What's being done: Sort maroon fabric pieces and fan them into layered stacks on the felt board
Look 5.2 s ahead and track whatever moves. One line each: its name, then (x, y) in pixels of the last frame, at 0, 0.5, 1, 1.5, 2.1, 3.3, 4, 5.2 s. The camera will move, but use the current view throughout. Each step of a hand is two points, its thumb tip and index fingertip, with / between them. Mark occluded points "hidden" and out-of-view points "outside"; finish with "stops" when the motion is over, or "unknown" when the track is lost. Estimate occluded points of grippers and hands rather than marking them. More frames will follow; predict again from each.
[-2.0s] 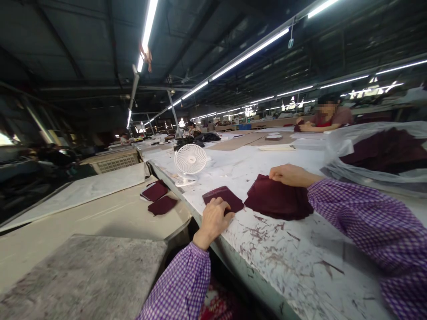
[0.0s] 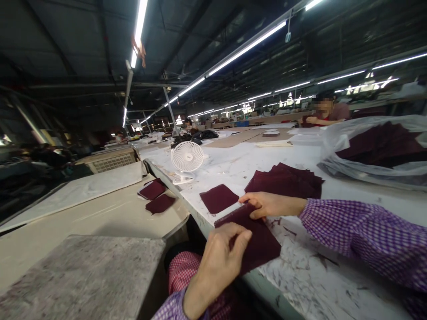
left hand: (242, 229)/(247, 235) (242, 213)/(248, 213) (243, 212)/(248, 216) (246, 215)/(250, 219) (233, 219)/(238, 220) (222, 220)/(226, 222) (217, 223)/(221, 226) (200, 214)/(202, 211)
right hand: (249, 218)/(237, 204) (258, 202)/(254, 205) (262, 209)/(260, 210) (262, 212)/(261, 215) (261, 216)/(248, 219) (242, 219)/(229, 223) (247, 222)/(227, 225) (240, 223)/(220, 212)

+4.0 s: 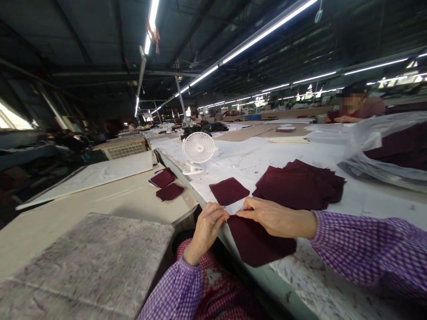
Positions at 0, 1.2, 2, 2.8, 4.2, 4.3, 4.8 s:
maroon fabric piece: (260, 238) (260, 236) (282, 187) hidden hidden hidden hidden
maroon fabric piece: (230, 191) (230, 191) (231, 191) (256, 239) (258, 232) stops
left hand: (228, 215)/(231, 218) (211, 205)/(213, 203) (228, 200)/(231, 203) (249, 210)/(246, 209) (247, 205)/(255, 205) (247, 205)/(255, 205) (249, 206)/(256, 211)
right hand: (258, 217)/(238, 218) (251, 217)/(231, 205) (281, 169)/(275, 168) (273, 243)/(261, 240) (264, 199)/(263, 202) (263, 199)/(262, 203) (269, 201)/(262, 202)

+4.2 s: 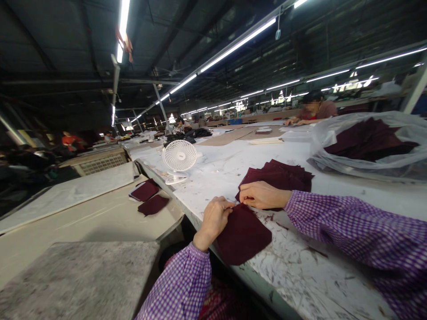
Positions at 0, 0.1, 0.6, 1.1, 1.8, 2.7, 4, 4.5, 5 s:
maroon fabric piece: (243, 235) (243, 235) (243, 234) (243, 235) (242, 237) (242, 235) hidden hidden (242, 167)
left hand: (230, 209)/(238, 208) (230, 209)/(239, 208) (232, 210)/(239, 213) (222, 214)/(227, 217) (218, 219)/(220, 221) (216, 225)/(215, 218) unknown
right hand: (246, 201)/(245, 204) (245, 201)/(245, 205) (250, 203)/(244, 205) (247, 209)/(238, 213) (245, 214)/(224, 215) (233, 219)/(222, 211) unknown

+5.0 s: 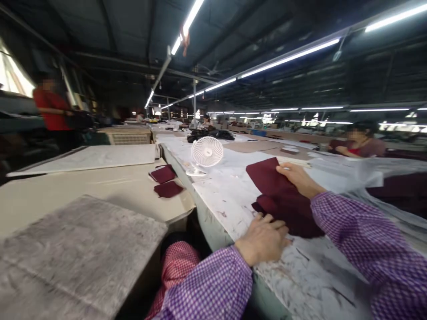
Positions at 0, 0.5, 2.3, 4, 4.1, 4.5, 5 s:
stack of maroon fabric pieces: (292, 212) (292, 212) (301, 208) hidden hidden (300, 198) (300, 194)
left hand: (294, 240)/(290, 231) (279, 227)/(279, 208) (280, 232)/(281, 211) unknown
right hand: (276, 169)/(275, 171) (296, 180)/(296, 188) (305, 203)/(295, 198) unknown

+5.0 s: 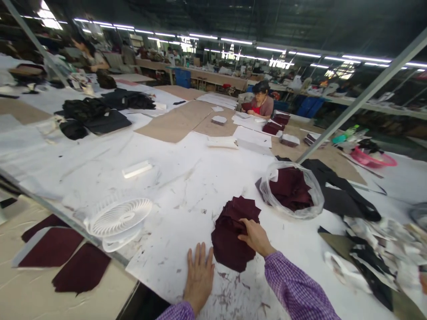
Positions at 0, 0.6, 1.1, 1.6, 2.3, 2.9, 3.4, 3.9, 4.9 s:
stack of maroon fabric pieces: (235, 233) (236, 230) hidden hidden (289, 277) (297, 274) (294, 272) (294, 295) hidden
clear plastic bag of maroon fabric: (291, 190) (291, 190) (291, 190) (291, 190) (291, 190) (294, 192) (294, 196) (276, 228) (279, 234)
left hand: (213, 264)/(213, 247) (206, 262)/(213, 246) (205, 262)/(212, 246) (205, 260)/(212, 248) (209, 258)/(213, 249) (287, 206)/(285, 211) (275, 217)/(272, 216) (253, 255)/(249, 253) (295, 201)/(316, 195)
right hand: (243, 234)/(240, 224) (241, 223)/(240, 208) unknown

